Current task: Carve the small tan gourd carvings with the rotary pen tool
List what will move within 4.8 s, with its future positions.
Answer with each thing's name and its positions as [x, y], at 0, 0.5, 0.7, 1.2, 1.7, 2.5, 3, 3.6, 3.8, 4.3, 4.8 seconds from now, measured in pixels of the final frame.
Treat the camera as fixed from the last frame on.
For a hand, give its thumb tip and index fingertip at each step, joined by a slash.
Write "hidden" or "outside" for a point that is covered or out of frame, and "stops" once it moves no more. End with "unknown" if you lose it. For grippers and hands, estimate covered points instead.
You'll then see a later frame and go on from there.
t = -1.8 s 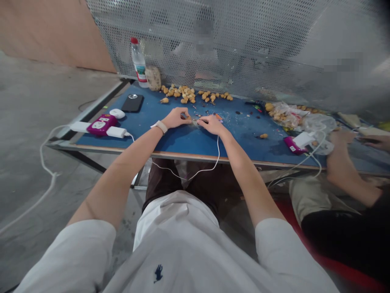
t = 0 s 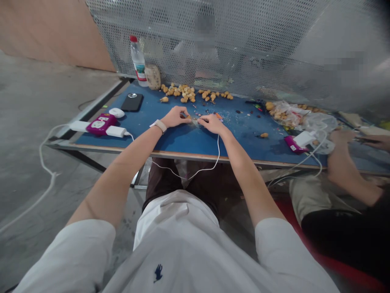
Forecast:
white cable with inline switch: [186, 178] [186, 178] [186, 178] [186, 178] [186, 178] [185, 185] [197, 124] [180, 138] [179, 139] [178, 142] [179, 145]
right hand: [194, 118]/[199, 126] [197, 113]/[203, 119] [197, 114]/[204, 117] [202, 123]/[204, 122] [198, 137]/[199, 136] [186, 177]/[187, 184] [212, 95]/[204, 107] [178, 140]/[174, 140] [176, 141]/[175, 141] [179, 145]/[178, 142] [198, 116]/[198, 116]

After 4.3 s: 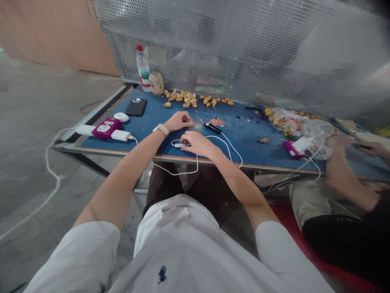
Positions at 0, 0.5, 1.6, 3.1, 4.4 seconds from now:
black rotary pen tool: [213, 128] [205, 121] [205, 121] [206, 122] [210, 132]
right hand: [181, 149]/[180, 146] [200, 121]/[200, 121] [198, 117]/[196, 117] [199, 120]/[196, 120] [197, 127]/[199, 125]

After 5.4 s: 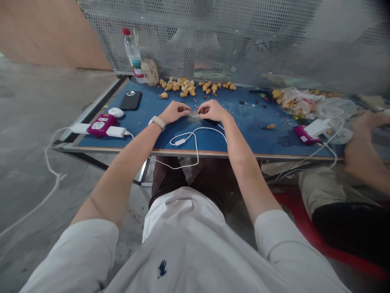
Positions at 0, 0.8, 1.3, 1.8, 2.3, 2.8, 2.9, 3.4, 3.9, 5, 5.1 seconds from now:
black rotary pen tool: [211, 121] [211, 121] [211, 121] [211, 121] [211, 121] [211, 121] [211, 121] [208, 120] [186, 131] [209, 113] [216, 112]
white cable with inline switch: [180, 142] [180, 142] [180, 142] [180, 142] [180, 142] [180, 142] [180, 142] [180, 142] [173, 149] [200, 117] [206, 115]
left hand: [191, 113]/[190, 112] [191, 114]/[190, 112] [190, 114]/[190, 112] [191, 115]/[190, 113] [191, 115]/[190, 113] [191, 116]/[192, 112] [191, 116]/[192, 112] [186, 118]/[191, 109] stops
right hand: [196, 117]/[197, 115] [194, 118]/[197, 116] [193, 118]/[197, 116] [195, 119]/[198, 117] [196, 119]/[197, 117] [192, 119]/[194, 118] [192, 119]/[194, 118] [189, 119]/[195, 116] [176, 150]/[176, 142] [199, 123]/[202, 118] [207, 122]/[209, 117]

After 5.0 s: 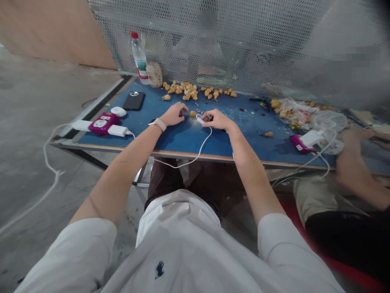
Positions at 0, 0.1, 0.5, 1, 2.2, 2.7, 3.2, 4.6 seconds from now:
black rotary pen tool: [210, 118] [216, 117] [231, 118] [235, 119] [220, 113] [212, 114] [212, 116] [210, 117]
small tan gourd: [193, 114] [193, 114] [197, 108] [197, 111] [188, 106] [192, 115] stops
white cable with inline switch: [200, 120] [207, 120] [224, 120] [228, 120] [223, 131] stops
left hand: [183, 119]/[187, 112] [186, 119]/[189, 111] [193, 116]/[193, 106] [196, 114]/[200, 112] [192, 112]/[191, 109] [193, 118]/[194, 115] stops
right hand: [200, 127]/[203, 122] [207, 126]/[210, 122] [224, 124]/[226, 123] [228, 125]/[230, 123] [213, 113]/[215, 117] [199, 113]/[206, 116] [201, 116]/[205, 119] [199, 116]/[202, 119]

